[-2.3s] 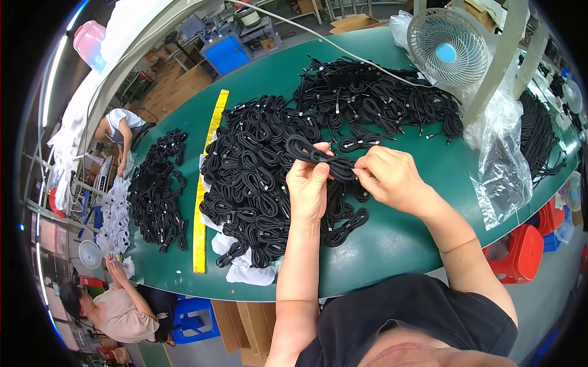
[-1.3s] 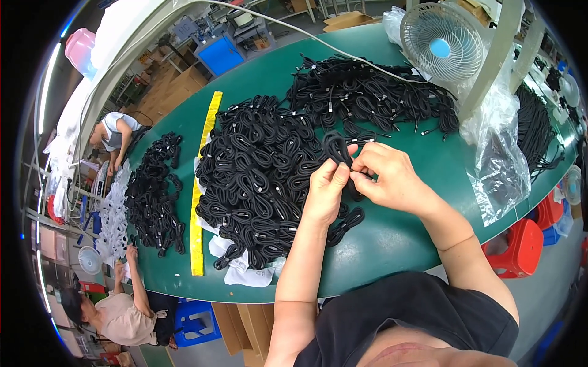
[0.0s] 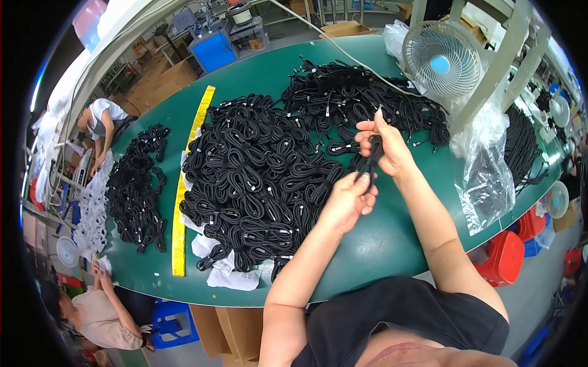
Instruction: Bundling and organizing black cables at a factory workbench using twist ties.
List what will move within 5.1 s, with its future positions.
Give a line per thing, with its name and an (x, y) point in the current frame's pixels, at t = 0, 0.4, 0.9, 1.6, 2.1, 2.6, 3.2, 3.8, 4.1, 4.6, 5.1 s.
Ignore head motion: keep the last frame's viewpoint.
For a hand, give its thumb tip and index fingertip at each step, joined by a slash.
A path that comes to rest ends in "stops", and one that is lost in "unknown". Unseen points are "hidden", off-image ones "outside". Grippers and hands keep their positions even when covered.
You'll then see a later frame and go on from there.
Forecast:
coiled black cable: (371, 161) (251, 132) hidden hidden hidden hidden hidden hidden hidden hidden hidden
coiled black cable: hidden hidden hidden (352, 126) (298, 149) (319, 158) (326, 154) (360, 175) (359, 179) (348, 172) (347, 172)
left hand: (366, 175)/(375, 177) (255, 152)/(271, 139) (292, 152)/(298, 145) (324, 158)/(334, 155) (299, 153)/(302, 143) (322, 164)/(318, 147) (333, 163)/(336, 146) (347, 171)/(367, 168) (346, 168)/(361, 164) (336, 162)/(350, 160) (335, 164)/(347, 160)
right hand: (374, 114)/(361, 125) (336, 134)/(337, 129) (330, 134)/(333, 115) (360, 121)/(360, 125) (346, 173)/(348, 165) (349, 180)/(353, 178) (352, 182)/(356, 177) (376, 135)/(373, 129) (370, 143)/(370, 144) (366, 144)/(366, 147) (364, 145)/(365, 148)

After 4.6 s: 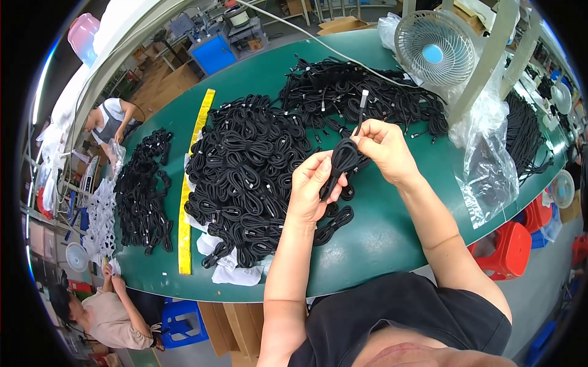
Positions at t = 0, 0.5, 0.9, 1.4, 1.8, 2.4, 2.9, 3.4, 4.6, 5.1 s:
coiled black cable: (338, 167) (337, 167) (336, 167) (334, 166) (335, 169) (327, 150) (302, 167) (292, 180) (291, 193) (302, 151)
left hand: (325, 158)/(340, 155) (325, 160)/(337, 156) (325, 160)/(337, 155) (323, 161)/(333, 153) (325, 161)/(334, 152) (282, 149)/(307, 142) (267, 153)/(287, 144) (254, 159)/(246, 147) (237, 154)/(261, 145) (297, 149)/(313, 141)
right hand: (355, 138)/(356, 141) (353, 139)/(354, 142) (353, 137)/(353, 140) (354, 138)/(349, 128) (349, 144)/(340, 135) (344, 139)/(346, 125) (322, 175)/(322, 151) (310, 190)/(304, 171) (304, 200)/(293, 184) (316, 179)/(313, 157)

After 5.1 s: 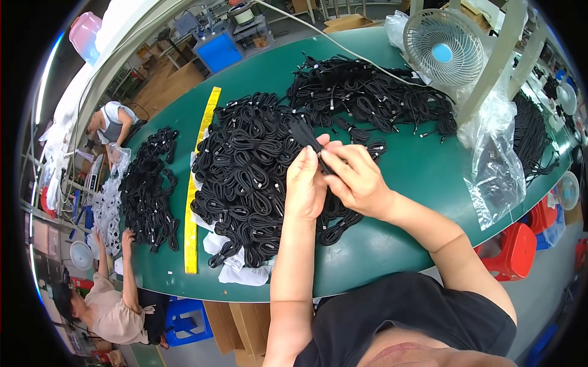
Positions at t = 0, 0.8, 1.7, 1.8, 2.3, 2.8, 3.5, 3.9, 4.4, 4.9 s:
coiled black cable: (314, 149) (330, 163) (331, 167) (336, 166) (236, 139) hidden hidden hidden hidden hidden
coiled black cable: hidden hidden hidden hidden hidden (303, 115) (304, 153) (316, 151) (314, 152) (331, 153)
left hand: (308, 147)/(325, 138) (313, 147)/(338, 150) (285, 150)/(320, 165) (310, 146)/(330, 165) (253, 153)/(264, 139) (290, 144)/(306, 142) (305, 159)/(301, 139) (322, 160)/(318, 143) (314, 156)/(313, 140) (330, 160)/(331, 146)
right hand: (328, 177)/(325, 155) (350, 144)/(354, 109) (352, 152)/(346, 135) (353, 140)/(344, 129) (329, 111)/(328, 103) (323, 124)/(330, 117) (341, 169)/(343, 164) (343, 172)/(349, 167) (344, 170)/(349, 165) (354, 152)/(353, 134)

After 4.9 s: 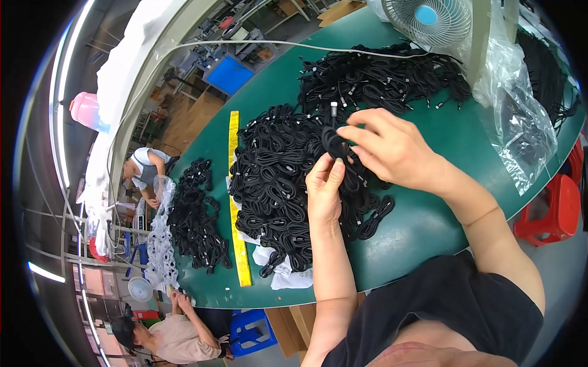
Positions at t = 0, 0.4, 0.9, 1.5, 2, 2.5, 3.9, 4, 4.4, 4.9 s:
coiled black cable: (340, 154) (355, 169) (356, 159) (327, 137) (333, 149) (336, 146) (327, 143) (279, 150) hidden hidden
left hand: (342, 161)/(341, 146) (351, 162)/(363, 161) (361, 166)/(363, 150) (307, 158)/(335, 143) (340, 156)/(338, 142) (339, 154)/(342, 139) (312, 154)/(340, 151) (274, 166)/(295, 148) (278, 168)/(283, 150) (321, 148)/(326, 136)
right hand: (360, 148)/(352, 132) (369, 149)/(365, 137) (361, 133)/(365, 127) (356, 159)/(350, 144) (353, 164)/(356, 156) (354, 166)/(358, 157) (359, 106)/(358, 111) (350, 114)/(354, 117) (323, 116)/(336, 102) (343, 159)/(321, 141)

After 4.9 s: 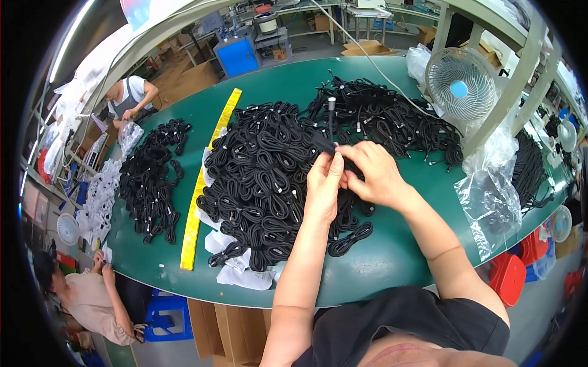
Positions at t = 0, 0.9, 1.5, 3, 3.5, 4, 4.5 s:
coiled black cable: (334, 154) (350, 160) (353, 161) (350, 179) (358, 176) (384, 174) (385, 175)
left hand: (336, 156)/(340, 147) (354, 168)/(356, 155) (349, 164)/(356, 156) (348, 170)/(354, 166) (343, 164)/(357, 168) (376, 188)/(375, 175) (386, 190)/(380, 168)
right hand: (350, 174)/(342, 149) (364, 177)/(368, 170) (365, 175)/(368, 164) (369, 174)/(371, 165) (377, 159)/(376, 130) (404, 125)/(394, 124) (399, 129)/(389, 136)

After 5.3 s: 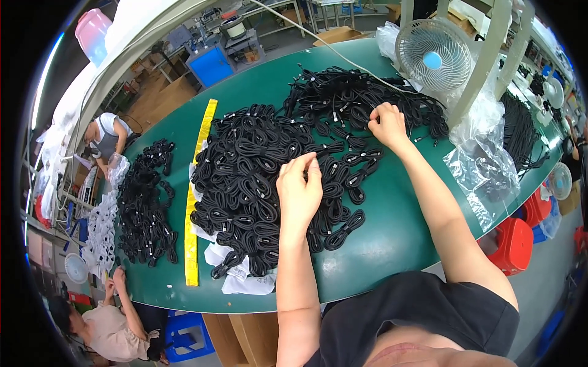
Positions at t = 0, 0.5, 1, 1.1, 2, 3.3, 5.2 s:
coiled black cable: (361, 117) (360, 114) (337, 149) (342, 156) (347, 157) (311, 160) (368, 154)
left hand: (314, 163)/(312, 157) (338, 165)/(336, 155) (327, 159)/(333, 148) (337, 159)/(338, 146) (350, 165)/(343, 146) (293, 153)/(299, 142) (373, 175)/(358, 147)
right hand: (372, 123)/(374, 114) (370, 124)/(369, 113) (352, 151)/(341, 130) (351, 155)/(347, 135) (351, 160)/(355, 155) (344, 176)/(348, 167) (366, 117)/(362, 124)

